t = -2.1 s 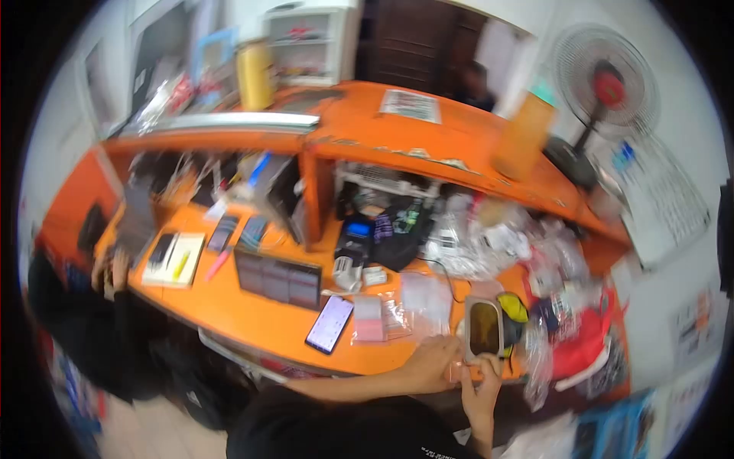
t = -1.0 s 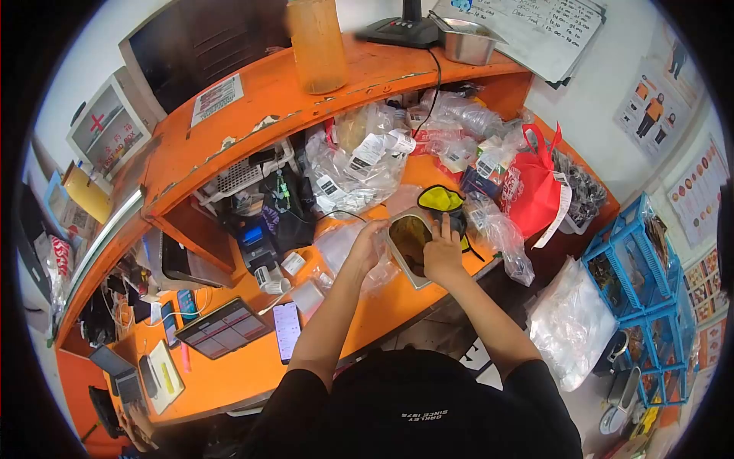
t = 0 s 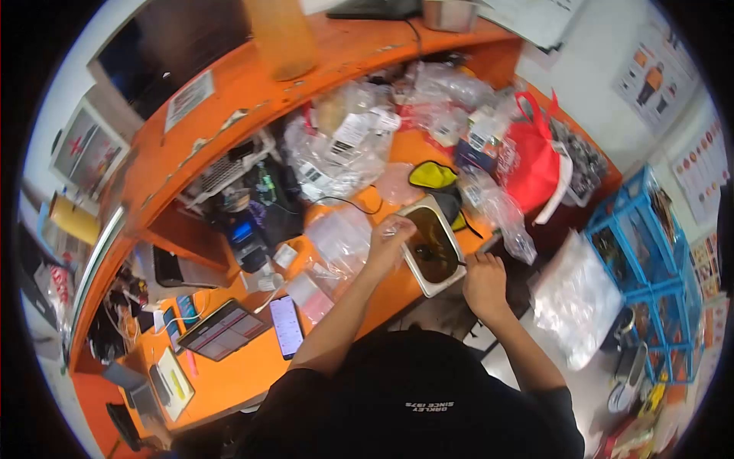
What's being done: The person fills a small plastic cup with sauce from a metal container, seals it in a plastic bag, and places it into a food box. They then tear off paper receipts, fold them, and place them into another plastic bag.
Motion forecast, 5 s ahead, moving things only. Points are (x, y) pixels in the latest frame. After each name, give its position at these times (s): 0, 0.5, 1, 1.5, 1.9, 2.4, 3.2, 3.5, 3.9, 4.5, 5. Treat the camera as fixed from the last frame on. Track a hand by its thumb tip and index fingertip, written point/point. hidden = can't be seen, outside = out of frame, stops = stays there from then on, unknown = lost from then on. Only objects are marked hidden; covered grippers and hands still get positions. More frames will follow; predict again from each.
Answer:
rectangular metal sauce container: (430, 244) (452, 255) (452, 257) (413, 234) (407, 236) stops
small black ladle: (448, 259) (462, 273) (461, 273) (443, 251) (445, 240) (445, 246) (432, 233) (420, 240) (420, 235) (412, 239) (427, 231)
small clear zip bag: (393, 233) (423, 245) (422, 240) (376, 218) (360, 224) (368, 242) (385, 238) (385, 238) (383, 236) (381, 237) (362, 233)
left hand: (412, 225)/(410, 224) (444, 244)/(440, 236) (443, 240)/(440, 229) (383, 201)/(391, 201) (383, 222)/(360, 199) (390, 250)/(368, 226) (405, 239)/(388, 219) (404, 234)/(385, 209) (402, 236)/(385, 220) (399, 233)/(384, 216) (379, 230)/(368, 217)
right hand: (472, 271)/(469, 261) (478, 282)/(478, 277) (474, 282)/(478, 280) (469, 266)/(473, 264) (472, 255)/(476, 252) (471, 260)/(474, 257) (471, 250)/(473, 242) (460, 251)/(460, 245) (461, 249)/(462, 243) (458, 249)/(456, 244) (456, 238)/(454, 230)

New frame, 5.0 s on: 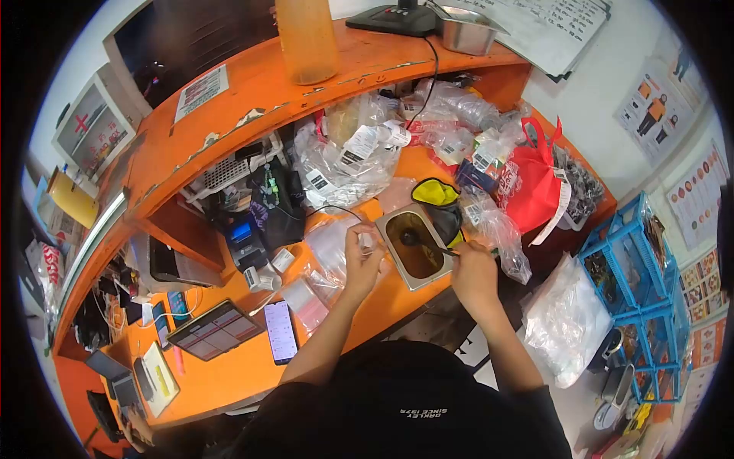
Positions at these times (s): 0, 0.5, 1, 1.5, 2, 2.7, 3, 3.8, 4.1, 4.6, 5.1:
small black ladle: (431, 247) (416, 248) (426, 251) (440, 239) (445, 260) (440, 248) (437, 247) hidden hidden hidden (440, 264)
small clear zip bag: (367, 244) (359, 247) (361, 248) (373, 249) (385, 248) (396, 243) (397, 242) (422, 273) (425, 284) (422, 295) (438, 315)
left hand: (384, 242)/(374, 229) (374, 246)/(361, 232) (378, 250)/(364, 235) (389, 249)/(377, 234) (402, 250)/(388, 236) (413, 242)/(399, 227) (412, 242)/(399, 228) (437, 276)/(406, 250) (416, 265)/(418, 260) (418, 279)/(420, 277) (344, 269)/(345, 267)
right hand: (459, 256)/(456, 247) (428, 250)/(428, 250) (441, 259)/(440, 254) (467, 261)/(467, 254) (471, 279)/(471, 273) (474, 268)/(473, 260) (473, 265)/(472, 257) (427, 276)/(428, 260) (429, 272)/(429, 269) (428, 284)/(430, 283) (447, 307)/(447, 310)

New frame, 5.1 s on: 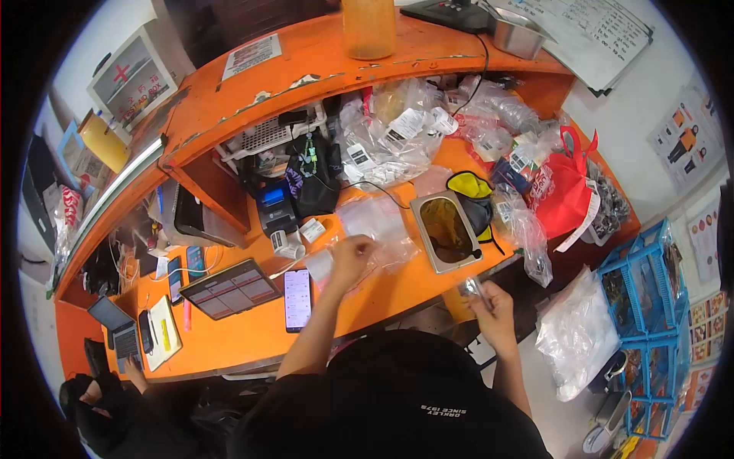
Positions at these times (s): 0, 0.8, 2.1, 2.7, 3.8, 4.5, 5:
small black ladle: (468, 250) (468, 250) (468, 250) (468, 250) (468, 250) (452, 248) (465, 246)
small clear zip bag: (461, 301) (605, 369) hidden hidden hidden hidden hidden
small clear zip bag: hidden hidden (401, 287) (417, 303) (430, 288) (406, 233) (414, 216)
left hand: (374, 243)/(375, 242) (363, 258)/(358, 248) (404, 275)/(396, 277) (419, 298)/(423, 308) (426, 287)/(416, 259) (410, 217)/(412, 213) (423, 199)/(429, 203)
right hand: (471, 294)/(470, 298) (608, 375)/(606, 376) (415, 287)/(416, 287) (418, 303)/(421, 309) (422, 288)/(425, 285) (461, 247)/(465, 241) (483, 254)/(482, 250)

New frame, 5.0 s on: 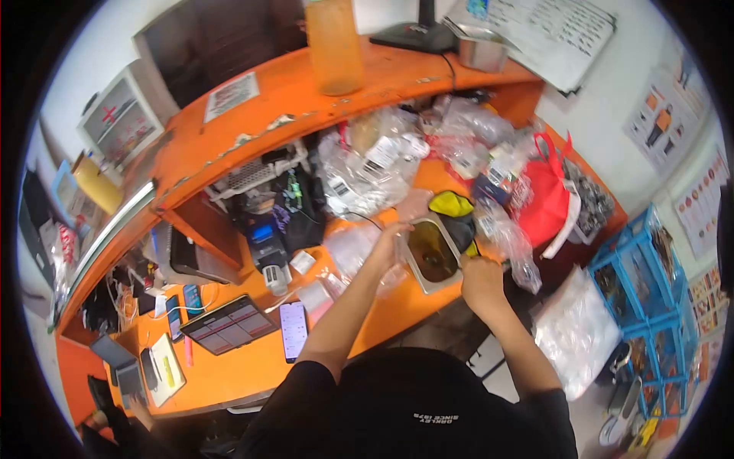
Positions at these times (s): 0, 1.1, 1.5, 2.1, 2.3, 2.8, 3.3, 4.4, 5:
rectangular metal sauce container: (431, 252) (468, 280) (438, 259) (433, 254) stops
small black ladle: (450, 264) (475, 301) (463, 283) (461, 273) (463, 268) (463, 270) (463, 273) (463, 244) (458, 244)
small clear zip bag: (398, 241) (454, 270) (407, 244) (375, 236) (372, 252) (374, 261) (389, 252) (420, 245) (418, 244)
left hand: (405, 224)/(411, 227) (474, 271)/(467, 265) (417, 226)/(421, 227) (387, 234)/(373, 225) (389, 254)/(361, 239) (390, 264)/(373, 248) (405, 256)/(392, 231) (434, 250)/(422, 229) (432, 249)/(422, 229)
right hand: (468, 270)/(466, 267) (489, 305)/(491, 303) (486, 296)/(488, 295) (479, 289)/(483, 288) (483, 284)/(486, 283) (484, 286)/(487, 286) (484, 286)/(488, 284) (497, 262)/(498, 254) (496, 259)/(497, 253)

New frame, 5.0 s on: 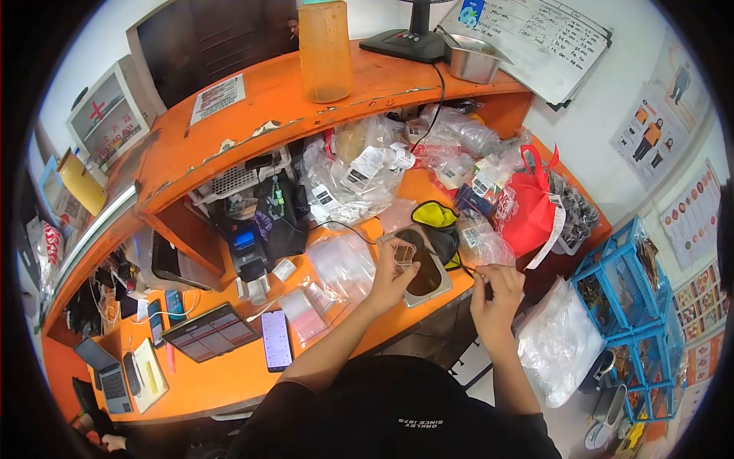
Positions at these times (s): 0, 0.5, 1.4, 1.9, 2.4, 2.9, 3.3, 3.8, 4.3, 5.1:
small black ladle: (442, 258) (450, 257) (416, 265) (435, 272) (446, 257) (442, 266) (441, 264) (447, 265) hidden hidden
small clear zip bag: (401, 256) (380, 248) (374, 246) (374, 250) (396, 254) (398, 257) (399, 254) (390, 257) (411, 292) (414, 305)
left hand: (416, 262)/(405, 241) (392, 248)/(383, 231) (384, 245)/(378, 233) (387, 252)/(378, 236) (408, 260)/(397, 241) (412, 262)/(397, 241) (411, 262)/(399, 244) (402, 263)/(391, 246) (420, 298)/(408, 275) (409, 283)/(412, 277)
right hand: (479, 274)/(481, 268) (471, 278)/(472, 271) (428, 273)/(428, 270) (456, 285)/(458, 283) (475, 277)/(477, 272) (469, 283)/(471, 280) (472, 279)/(474, 275) (466, 282)/(468, 277) (407, 299)/(409, 290) (419, 288)/(419, 283)

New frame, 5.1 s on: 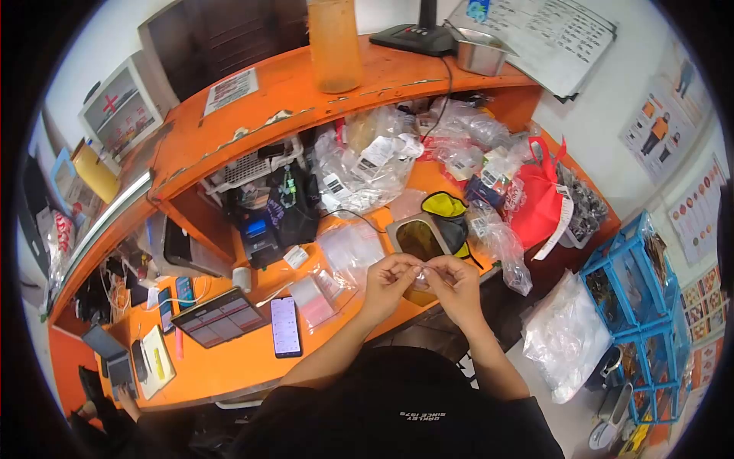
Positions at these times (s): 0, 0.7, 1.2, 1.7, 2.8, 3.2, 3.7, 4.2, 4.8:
small clear zip bag: (421, 288) (402, 296) (445, 313) (599, 358) hidden hidden hidden hidden hidden
small clear zip bag: hidden hidden hidden hidden (411, 286) (415, 309) (414, 305) (409, 308) (389, 315)
left hand: (416, 266)/(419, 260) (378, 272)/(382, 273) (287, 269)/(280, 269) (275, 245)/(271, 244) (408, 271)/(395, 258) (423, 307)/(411, 318) (413, 309)/(402, 314) (404, 309)/(407, 321) unknown
right hand: (425, 271)/(426, 267) (416, 291)/(419, 289) (451, 310)/(452, 312) (599, 360)/(598, 359) (427, 296)/(422, 298) (416, 310)/(414, 311) (417, 309)/(418, 309) (409, 307)/(407, 315) (395, 317)/(398, 322)

